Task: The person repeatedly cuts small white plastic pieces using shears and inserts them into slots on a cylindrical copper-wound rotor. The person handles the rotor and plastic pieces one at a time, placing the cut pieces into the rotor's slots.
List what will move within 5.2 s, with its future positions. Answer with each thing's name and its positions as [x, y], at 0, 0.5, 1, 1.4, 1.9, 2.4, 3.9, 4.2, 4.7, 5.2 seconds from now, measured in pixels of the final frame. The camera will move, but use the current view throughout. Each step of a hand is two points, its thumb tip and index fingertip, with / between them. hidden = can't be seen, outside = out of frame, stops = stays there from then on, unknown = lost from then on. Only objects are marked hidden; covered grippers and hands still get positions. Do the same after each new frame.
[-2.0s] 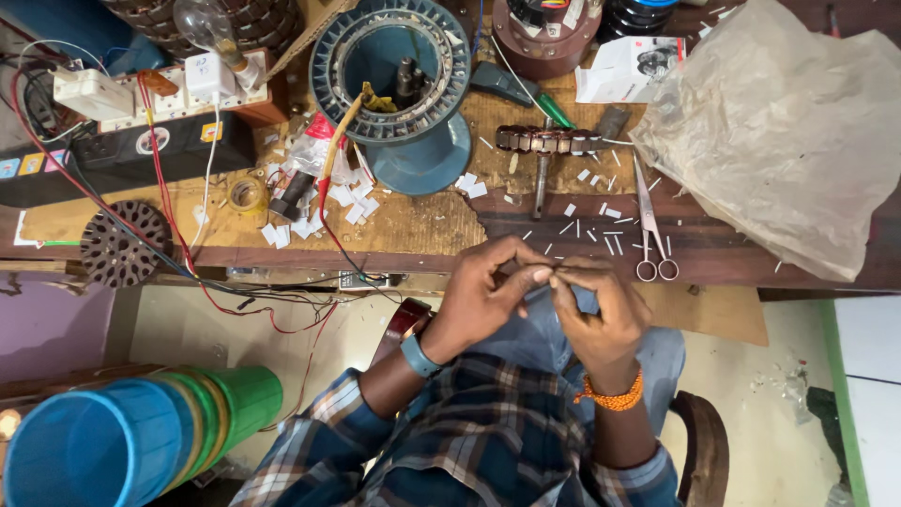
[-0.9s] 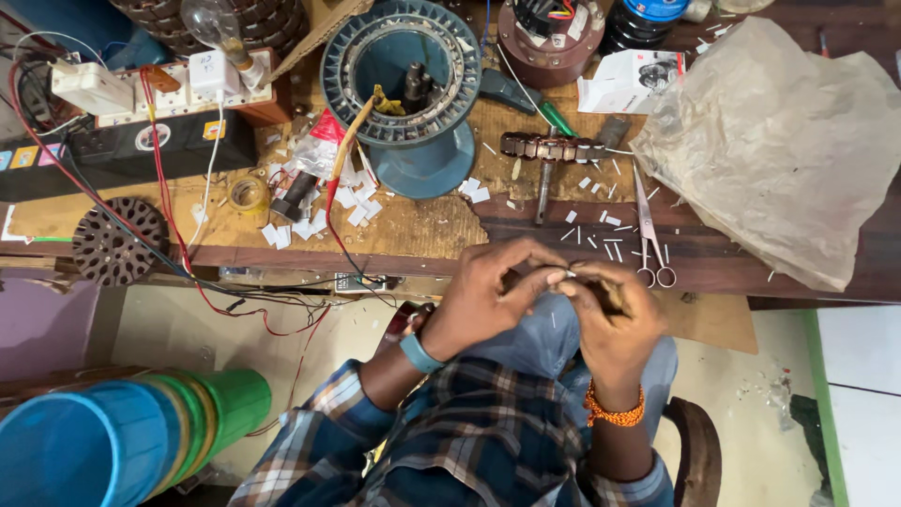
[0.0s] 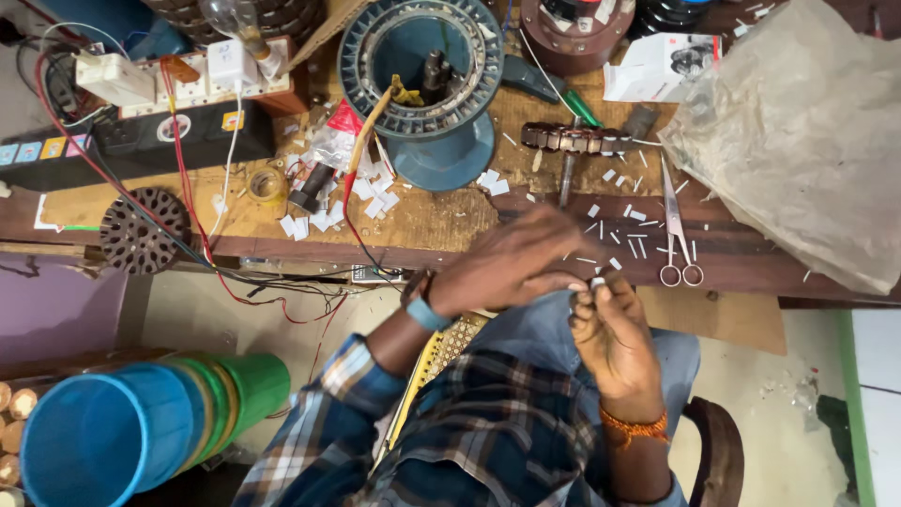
copper-wound rotor with shaft: [573, 139] [579, 148] [581, 210] [582, 216] [589, 212] [584, 207] [600, 210] [606, 207] [593, 244] [571, 248]
small white plastic piece: [597, 282] [666, 291] [616, 209] [612, 219] [614, 219] [615, 218] hidden hidden [598, 255] [580, 258]
left hand: [580, 289]/[595, 246] [575, 170]/[603, 77] [591, 227]/[622, 134] [592, 235]/[629, 156] [600, 228]/[627, 185] [609, 223]/[628, 166] [612, 225]/[620, 187] [611, 220]/[617, 182] [589, 265]/[606, 223] [584, 267]/[569, 226]
right hand: [604, 293]/[600, 285] [671, 300]/[678, 289] [631, 218]/[635, 205] [636, 229]/[633, 214] [633, 221]/[633, 206] [625, 227]/[631, 207] [636, 234]/[621, 215] [634, 227]/[620, 202] [599, 260]/[632, 226] [591, 260]/[600, 228]

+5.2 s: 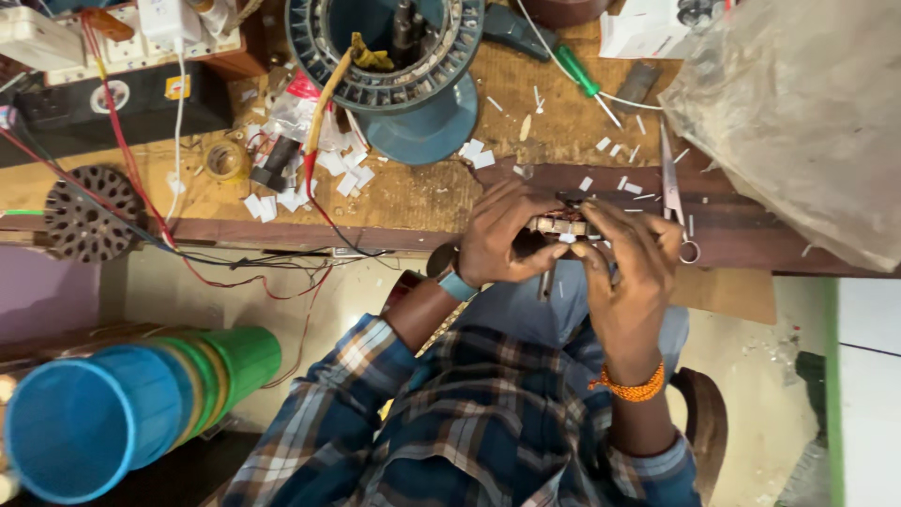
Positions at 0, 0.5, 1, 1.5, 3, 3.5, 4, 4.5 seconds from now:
copper-wound rotor with shaft: [558, 225] [557, 233] [557, 215] [577, 121] [540, 130] stops
steel shears: [673, 201] [673, 201] [673, 201] [673, 201] [673, 201] [673, 201] [678, 202] [654, 266]
small white plastic piece: [567, 238] [569, 234] [572, 216] hidden hidden hidden hidden hidden
small white plastic piece: hidden hidden hidden hidden [543, 276] [553, 282] [543, 266] [570, 279]
left hand: [572, 246]/[556, 202] [571, 255]/[553, 215] [550, 225]/[559, 194] [582, 145]/[601, 78] [543, 262]/[525, 284] [558, 288]/[559, 283] [559, 270]/[555, 272] [563, 273]/[572, 262]
right hand: [579, 240]/[589, 205] [574, 246]/[589, 216] [603, 254]/[618, 220] [684, 301]/[673, 294] [553, 279]/[557, 271] [557, 294]/[566, 286] [668, 252]/[684, 245] [629, 313]/[641, 277]

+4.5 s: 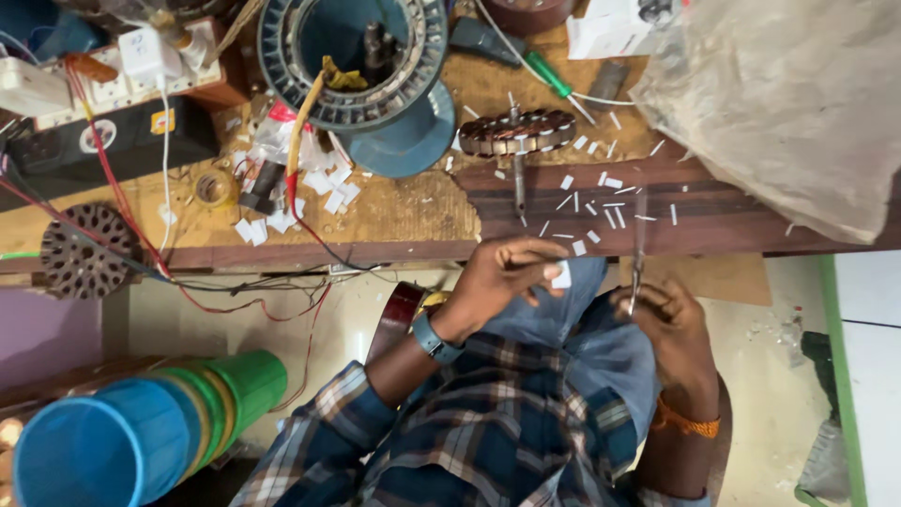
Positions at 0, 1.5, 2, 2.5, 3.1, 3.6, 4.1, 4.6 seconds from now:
steel shears: [639, 256] [663, 258] [658, 295] [650, 266] [551, 309] [545, 293] [550, 294] [553, 293]
small white plastic piece: [562, 276] [537, 267] [562, 297] [554, 277] [545, 252] [531, 243] [537, 242] [540, 242]
left hand: [554, 270]/[562, 259] [547, 278]/[552, 237] [560, 305]/[564, 296] [561, 311]/[578, 293] [539, 243]/[541, 242] [525, 235]/[526, 234] [529, 231]/[531, 229] [532, 233]/[535, 232]
right hand: [624, 305]/[631, 269] [584, 304]/[581, 277] [565, 306]/[575, 292] [564, 296]/[577, 281] [532, 380]/[516, 336] [531, 371]/[522, 335] [535, 370]/[522, 339] [539, 375]/[526, 335]

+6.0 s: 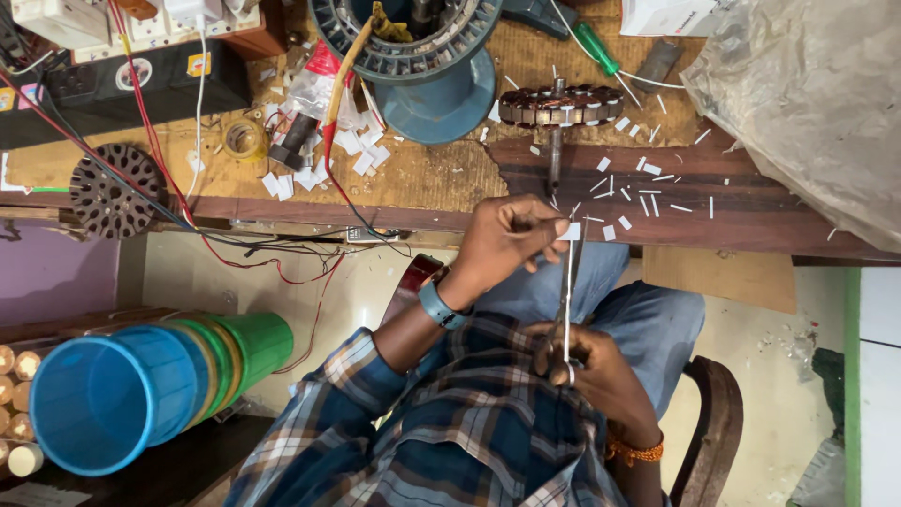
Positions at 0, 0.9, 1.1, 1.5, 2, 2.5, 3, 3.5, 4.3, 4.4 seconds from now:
steel shears: [569, 293] [656, 281] [723, 208] [671, 148] [676, 159] stops
small white plastic piece: [572, 231] [550, 217] [553, 239] [564, 252] [574, 257] [577, 255] [589, 244] [583, 249] [573, 258] [572, 251]
left hand: [562, 224]/[563, 226] [542, 222]/[551, 202] [541, 237]/[547, 234] [553, 251]/[557, 247] [569, 253]/[570, 251] [571, 250]/[569, 254] [586, 246]/[587, 234] [570, 247]/[570, 235] [567, 258]/[564, 262] [562, 252]/[552, 251]
right hand: [536, 376]/[527, 335] [624, 335]/[626, 310] [696, 270]/[716, 239] [700, 207]/[702, 175] [577, 262]/[584, 251] [588, 259]/[592, 245] [603, 250]/[600, 237] [589, 246]/[601, 239] [581, 262]/[596, 253] [582, 251]/[586, 238]

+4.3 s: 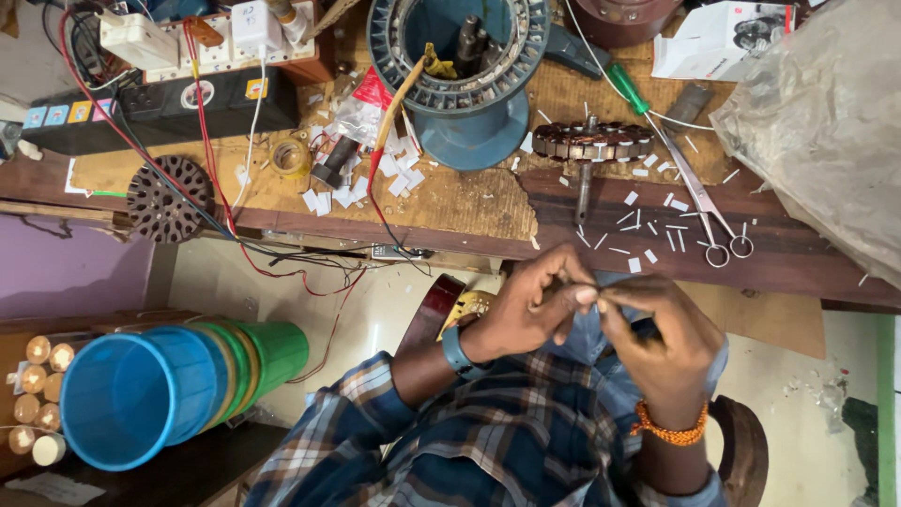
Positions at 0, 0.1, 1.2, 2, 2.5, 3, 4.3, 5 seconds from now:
copper-wound rotor with shaft: [590, 142] [590, 142] [590, 142] [590, 142] [604, 144] [610, 201] [627, 200] [623, 202]
small white plastic piece: [597, 290] [596, 283] [590, 316] [661, 322] [755, 365] [630, 231] [661, 202] [654, 205]
left hand: [591, 290]/[587, 293] [586, 283]/[576, 282] [579, 330]/[597, 307] [595, 258]/[613, 215] [602, 161]/[605, 89] [630, 216]/[652, 150] [635, 213]/[657, 171] [642, 219]/[666, 172]
right hand: [604, 294]/[620, 287] [606, 284]/[610, 271] [607, 315]/[609, 310] [656, 333]/[656, 314] [746, 368]/[756, 362] [650, 233]/[651, 225] [680, 206]/[689, 201] [674, 210]/[677, 199]

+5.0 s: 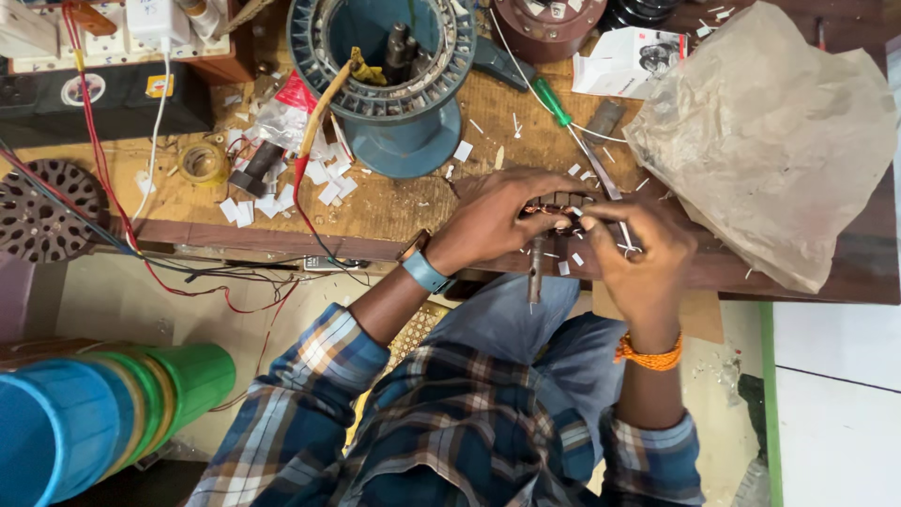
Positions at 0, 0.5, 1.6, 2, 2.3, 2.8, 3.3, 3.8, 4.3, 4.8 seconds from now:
copper-wound rotor with shaft: [549, 210] [542, 203] [567, 207] [563, 212] [548, 230] [538, 233] [539, 241] [528, 171] [543, 150] [543, 150]
small white plastic piece: [576, 213] [568, 207] hidden hidden [563, 238] [544, 241] [549, 241] hidden hidden hidden
left hand: [566, 226]/[586, 182] [556, 213]/[570, 183] [577, 218]/[598, 184] [570, 223]/[591, 188] [552, 248]/[572, 204] [540, 248]/[525, 212] [538, 261]/[531, 224] [504, 196]/[516, 158] [537, 188]/[554, 112] [438, 158]/[457, 135]
right hand: [593, 218]/[596, 207] [580, 211]/[586, 199] [611, 232]/[596, 215] [595, 228]/[592, 209] [570, 249]/[591, 202] [553, 249]/[563, 213] [553, 256]/[560, 223] [629, 315]/[642, 316] [629, 292]/[627, 291] [670, 302]/[665, 304]

